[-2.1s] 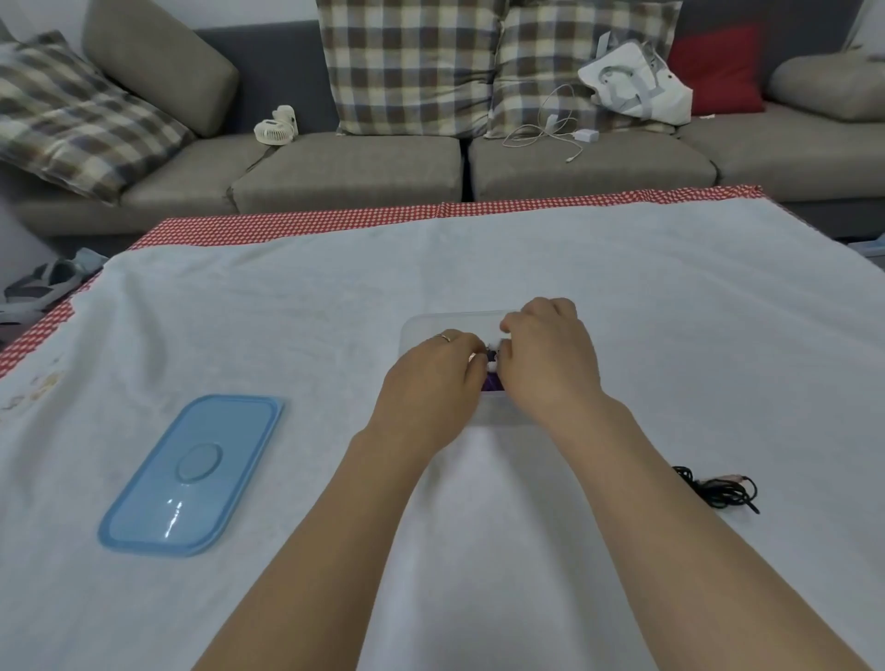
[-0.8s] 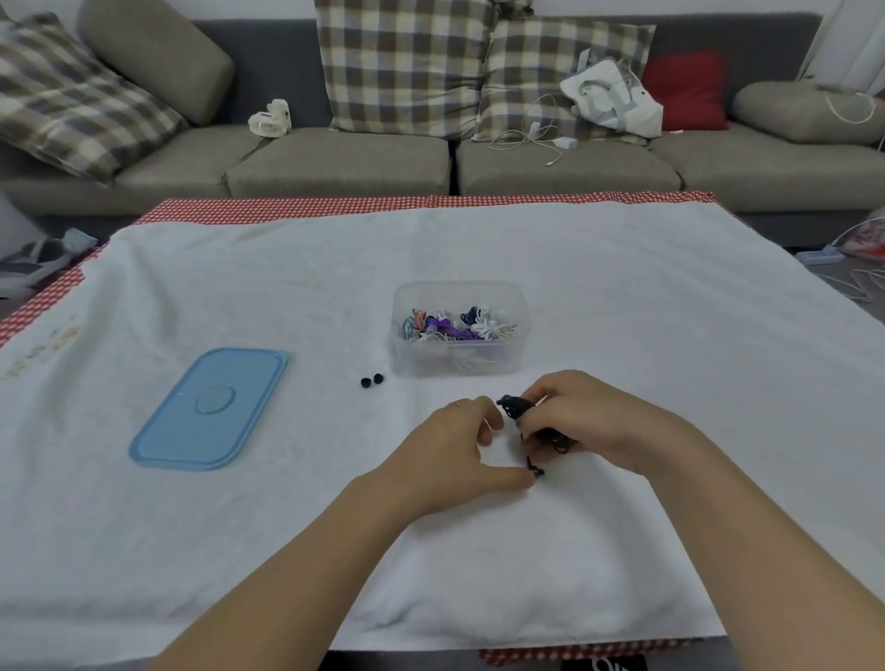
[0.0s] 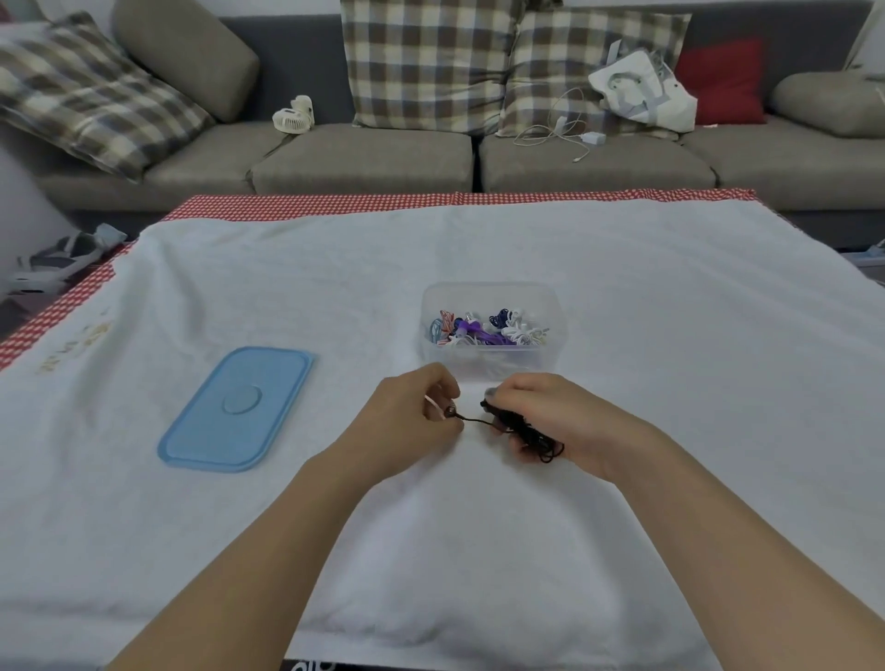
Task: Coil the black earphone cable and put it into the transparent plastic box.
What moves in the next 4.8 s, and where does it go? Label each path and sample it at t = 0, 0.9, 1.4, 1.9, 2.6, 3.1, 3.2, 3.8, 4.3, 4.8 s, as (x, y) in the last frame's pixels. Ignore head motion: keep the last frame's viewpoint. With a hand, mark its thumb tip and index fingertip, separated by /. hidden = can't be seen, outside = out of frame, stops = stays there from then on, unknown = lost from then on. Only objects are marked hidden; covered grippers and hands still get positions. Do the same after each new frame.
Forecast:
black earphones with coiled cable: (526, 432) (512, 411) (520, 405) (526, 405) (538, 402) (553, 398) (558, 394) (559, 392) (550, 375) (533, 368)
small black ear tip: hidden (450, 380) (476, 388) (482, 385) hidden hidden hidden (505, 364) (519, 331) hidden
left hand: (453, 419)/(456, 402) (445, 381)/(448, 380) (489, 396)/(474, 389) (483, 397)/(482, 385) (489, 388)/(484, 386) (492, 381)/(491, 380) (497, 378)/(494, 380) (493, 361)/(490, 365) (505, 438)/(513, 446) (466, 393)/(494, 393)
right hand: (483, 395)/(486, 412) (483, 379)/(475, 383) (497, 379)/(488, 381) (491, 380)/(486, 384) (494, 375)/(494, 382) (499, 372)/(504, 377) (500, 368)/(507, 376) (504, 364)/(502, 366) (524, 333)/(517, 337) (500, 371)/(493, 347)

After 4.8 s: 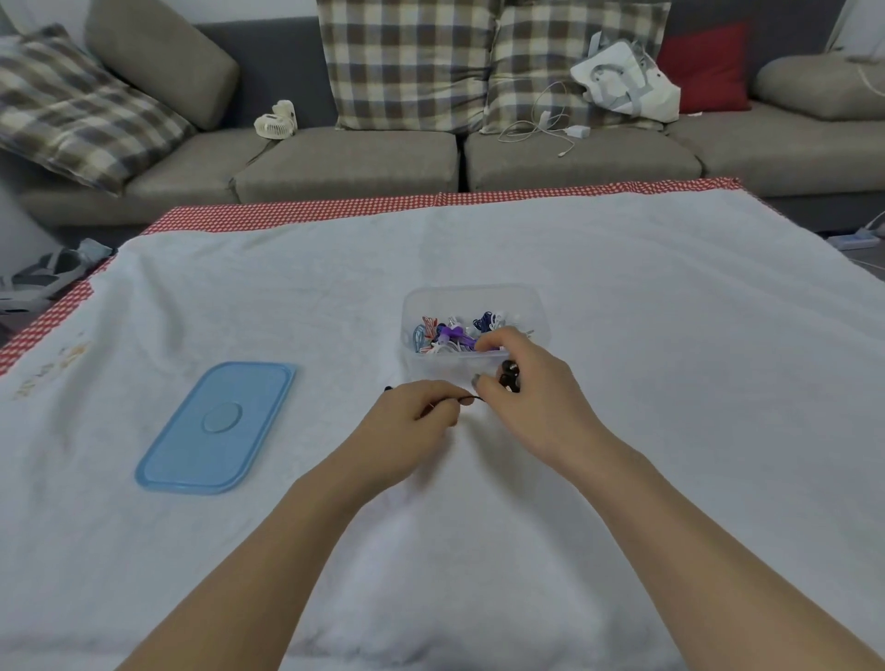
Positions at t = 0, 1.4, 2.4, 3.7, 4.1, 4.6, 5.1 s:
black earphones with coiled cable: (509, 378) (504, 433) (508, 419) (523, 421) (536, 421) (538, 415) (535, 411)
small black ear tip: (387, 389) (400, 379) (447, 368) (449, 380) (457, 386) (465, 373) (471, 367)
left hand: (450, 402)/(478, 401) (398, 386)/(398, 382) (445, 375)/(446, 367) (449, 393)/(449, 382) (457, 400)/(457, 387) (462, 386)/(469, 372) (466, 376)/(481, 361)
right hand: (483, 378)/(475, 354) (457, 389)/(443, 388) (460, 373)/(449, 368) (464, 376)/(455, 377) (470, 384)/(470, 384) (476, 374)/(472, 373) (480, 368)/(480, 366)

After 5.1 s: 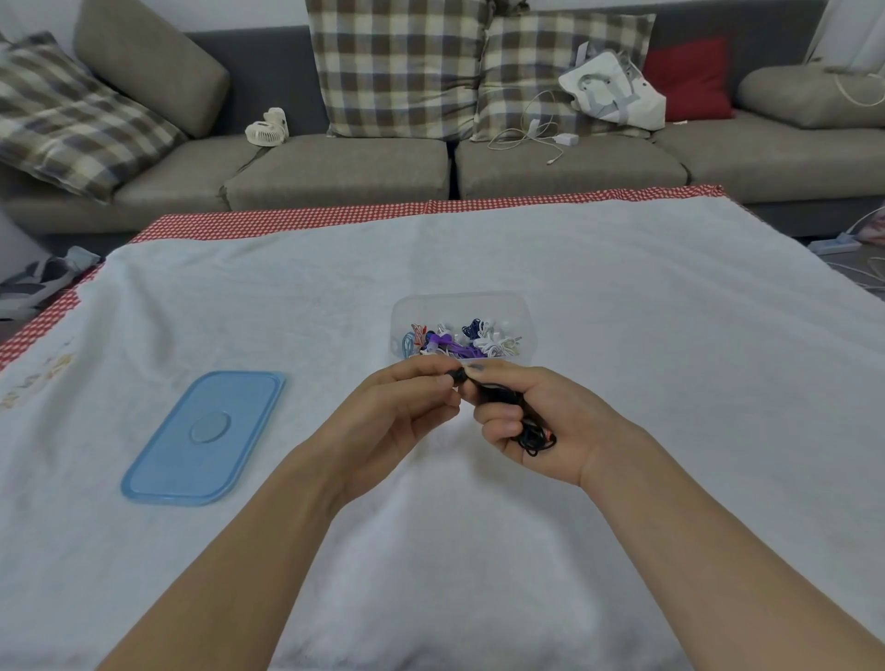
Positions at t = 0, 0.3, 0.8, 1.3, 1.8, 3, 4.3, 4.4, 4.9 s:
black earphones with coiled cable: (520, 418) (513, 421) (504, 422) (496, 423) (491, 417) (500, 402) (505, 402) (506, 404) (496, 402)
small black ear tip: (456, 375) (455, 376) (445, 373) (441, 370) (445, 359) (455, 344) (450, 346) (451, 348) (453, 339)
left hand: (452, 384)/(467, 369) (448, 389)/(463, 370) (438, 385)/(444, 369) (437, 379)/(438, 371) (437, 361)/(443, 359) (448, 348)/(444, 341) (436, 348)/(436, 356) (438, 351)/(438, 355) (443, 343)/(450, 340)
right hand: (466, 375)/(466, 374) (461, 374)/(454, 376) (452, 376)/(455, 376) (444, 374)/(436, 375) (446, 365)/(436, 364) (458, 349)/(451, 345) (455, 347)/(462, 349) (455, 347)/(460, 347) (456, 343)/(440, 334)

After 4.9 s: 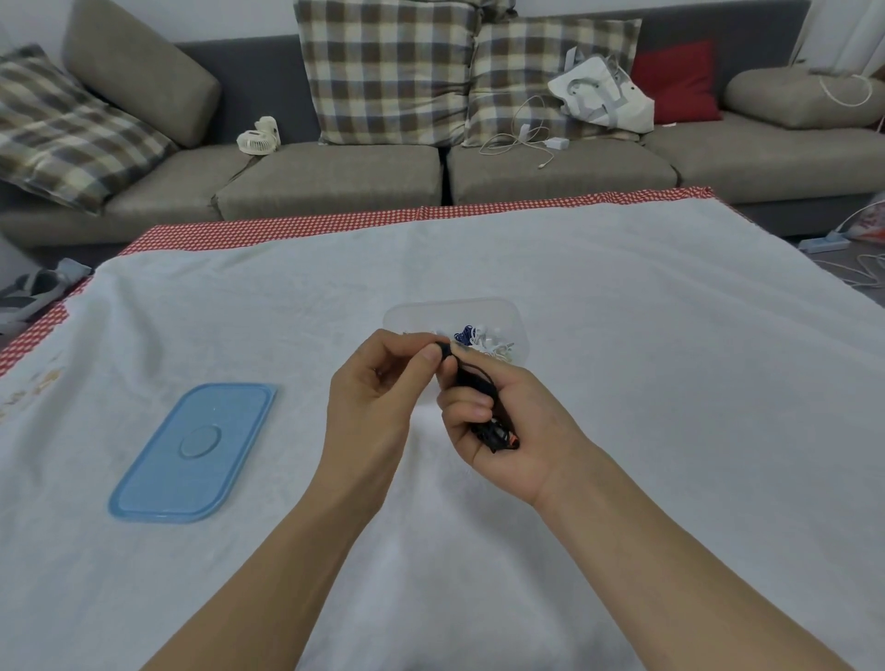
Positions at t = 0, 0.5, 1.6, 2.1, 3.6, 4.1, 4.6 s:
black earphones with coiled cable: (487, 411) (476, 413) (469, 400) (482, 397) (497, 407) (496, 401) (489, 402)
left hand: (432, 353)/(439, 349) (429, 356)/(443, 355) (426, 334)/(433, 330) (428, 347)/(435, 331) (427, 354)/(432, 342) (428, 348)/(444, 335) (429, 343)/(449, 328)
right hand: (445, 352)/(430, 344) (439, 355)/(431, 353) (435, 339)/(433, 341) (444, 340)/(447, 342) (443, 349)/(445, 348) (448, 344)/(448, 346) (445, 339)/(440, 336)

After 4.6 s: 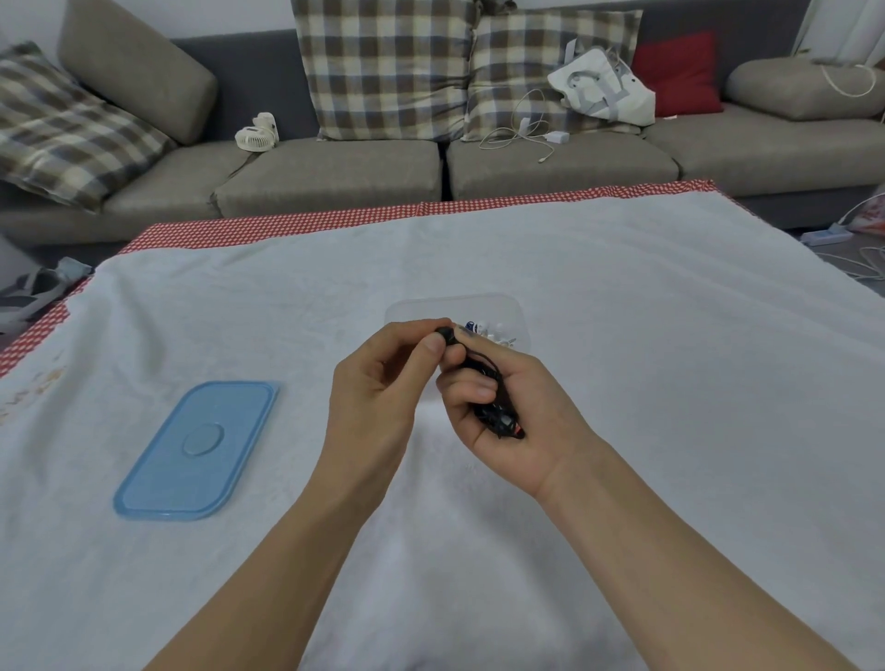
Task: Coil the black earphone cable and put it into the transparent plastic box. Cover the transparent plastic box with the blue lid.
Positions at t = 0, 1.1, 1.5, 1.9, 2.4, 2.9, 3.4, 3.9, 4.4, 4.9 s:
black earphones with coiled cable: (492, 398) (488, 403) (485, 399) (490, 392) (487, 388) (487, 380) (489, 375) (477, 308) (492, 328) (481, 343)
left hand: (432, 340)/(452, 325) (437, 343)/(447, 332) (437, 342)/(435, 321) (441, 340)/(444, 323) (438, 338)/(436, 319) (437, 335)/(441, 319) (438, 347)/(444, 332) (421, 327)/(411, 337) (396, 324)/(406, 326) (287, 423)/(204, 390)
right hand: (448, 336)/(443, 332) (441, 338)/(434, 335) (438, 337)/(436, 341) (444, 333)/(441, 335) (441, 332)/(435, 332) (441, 330)/(443, 328) (448, 329)/(448, 340) (463, 322)/(468, 282) (494, 328)/(480, 318) (323, 392)/(303, 378)

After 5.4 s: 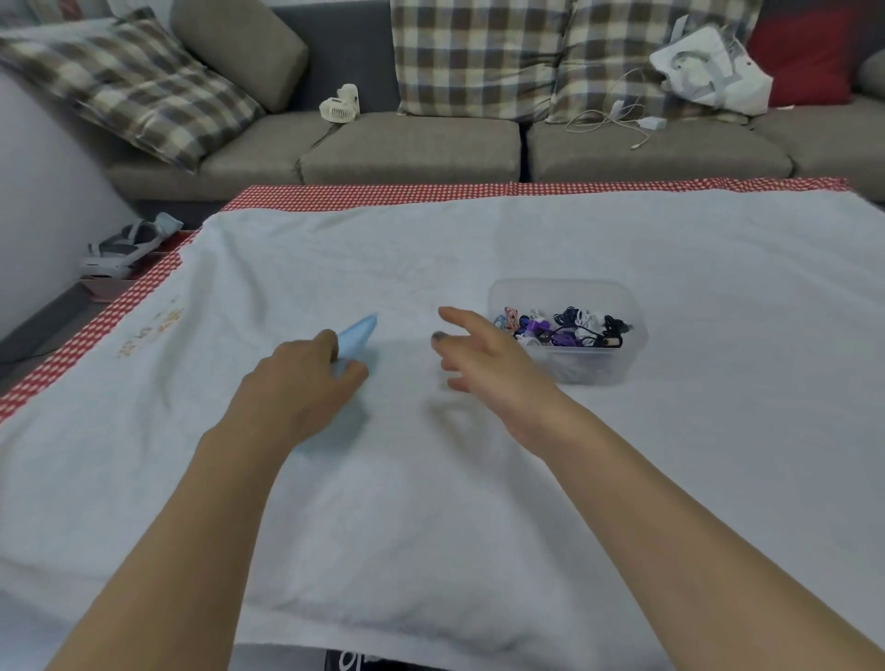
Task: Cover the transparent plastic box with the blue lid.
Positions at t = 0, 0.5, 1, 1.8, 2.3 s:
blue plastic lid: (340, 351) (499, 331) (574, 291) (571, 307) (572, 304)
left hand: (351, 358)/(327, 370) (468, 265)/(471, 256) (491, 303)/(485, 285) (496, 312)/(490, 306) (519, 312)/(487, 292)
right hand: (433, 333)/(433, 306) (559, 291)/(553, 275) (635, 292)/(630, 287) (643, 312)/(631, 293) (625, 305)/(618, 303)

